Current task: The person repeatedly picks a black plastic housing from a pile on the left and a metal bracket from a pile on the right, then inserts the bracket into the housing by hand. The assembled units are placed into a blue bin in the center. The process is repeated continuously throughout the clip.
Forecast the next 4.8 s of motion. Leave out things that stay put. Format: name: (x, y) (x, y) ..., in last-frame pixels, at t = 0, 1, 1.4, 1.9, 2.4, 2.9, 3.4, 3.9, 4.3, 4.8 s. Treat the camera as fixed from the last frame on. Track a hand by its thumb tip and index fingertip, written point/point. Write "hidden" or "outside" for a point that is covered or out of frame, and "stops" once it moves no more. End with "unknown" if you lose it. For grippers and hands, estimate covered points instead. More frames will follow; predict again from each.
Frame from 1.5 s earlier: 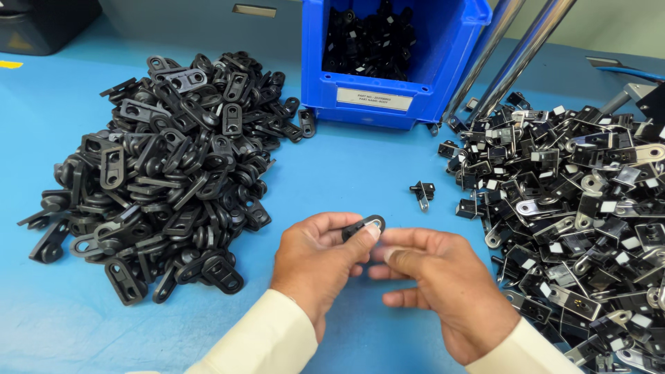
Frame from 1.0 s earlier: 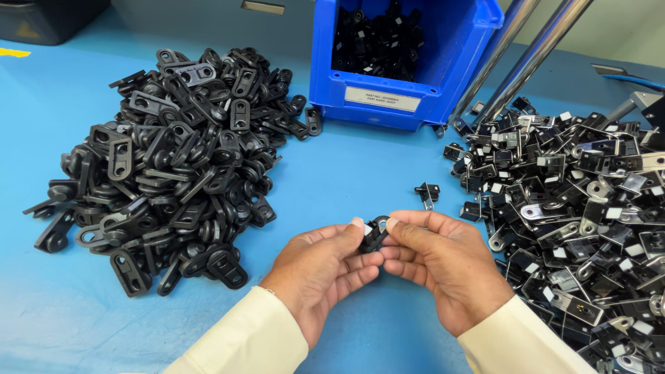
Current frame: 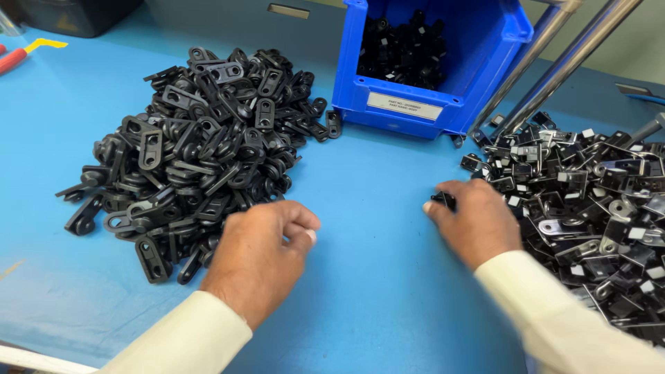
metal bracket with white pad: (444, 201) (427, 244) (430, 249) (404, 242) (426, 241) (417, 254) (416, 278) (397, 266) (393, 271) (394, 257)
black plastic housing: hidden (365, 219) (368, 218) (378, 252) (390, 255) (378, 267) (383, 272) (385, 272) stops
left hand: (308, 234)/(312, 228) (340, 227)/(342, 204) (365, 234)/(363, 210) (373, 234)/(364, 246) (370, 248)/(367, 251) (365, 254)/(361, 253) (372, 255)/(365, 257) (375, 259)/(371, 268) (376, 263)/(374, 261) (378, 267)/(383, 253)
right hand: (430, 198)/(444, 183) (427, 257)/(435, 225) (442, 253)/(438, 240) (405, 253)/(407, 228) (424, 255)/(428, 226) (417, 258)/(423, 234) (413, 286)/(425, 271) (395, 272)/(408, 249) (397, 285)/(395, 254) (397, 260)/(397, 249)

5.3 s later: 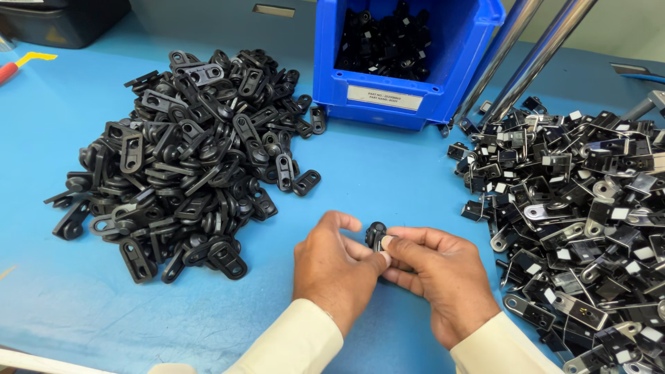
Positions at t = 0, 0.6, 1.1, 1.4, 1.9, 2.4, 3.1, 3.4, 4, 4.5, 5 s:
metal bracket with white pad: (380, 244) (373, 242) (379, 249) (378, 251) (372, 247) (365, 239) (360, 229) (357, 228) (380, 230) (378, 227) (375, 227)
black plastic housing: (376, 248) (383, 256) (389, 263) (389, 267) (378, 262) (374, 251) (368, 235) (366, 231) (379, 235) stops
left hand: (385, 252)/(361, 231) (366, 259)/(363, 226) (387, 261)/(378, 236) (382, 269)/(380, 238) (369, 257)/(368, 235) (365, 253)/(361, 228) (368, 237)/(350, 223) (366, 233)/(343, 223) (367, 226)/(379, 240) (370, 225)/(377, 229) (368, 222)/(372, 237)
right hand: (393, 239)/(389, 239) (378, 240)/(379, 233) (396, 239)/(394, 257) (398, 245)/(389, 265) (389, 250)/(383, 261) (376, 258)/(369, 269) (381, 249)/(372, 252) (384, 244)/(372, 249) (415, 224)/(398, 240) (395, 256)/(384, 247) (391, 241)/(384, 252)

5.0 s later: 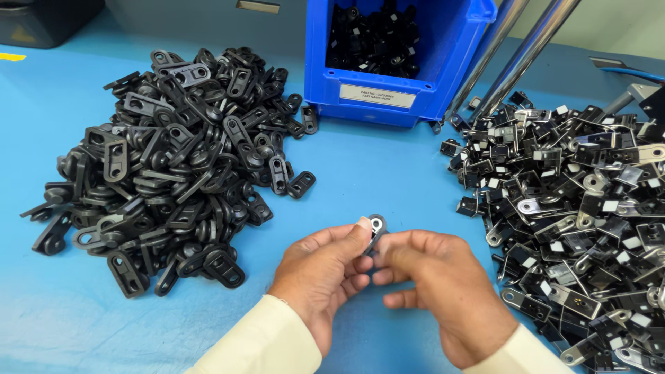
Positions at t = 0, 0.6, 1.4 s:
black plastic housing: (301, 184) (301, 184) (313, 178)
left hand: (367, 222)/(371, 236) (374, 251)/(370, 225) (294, 193)/(301, 180)
right hand: (390, 239)/(383, 251) (400, 233)/(393, 235) (378, 246)/(380, 223)

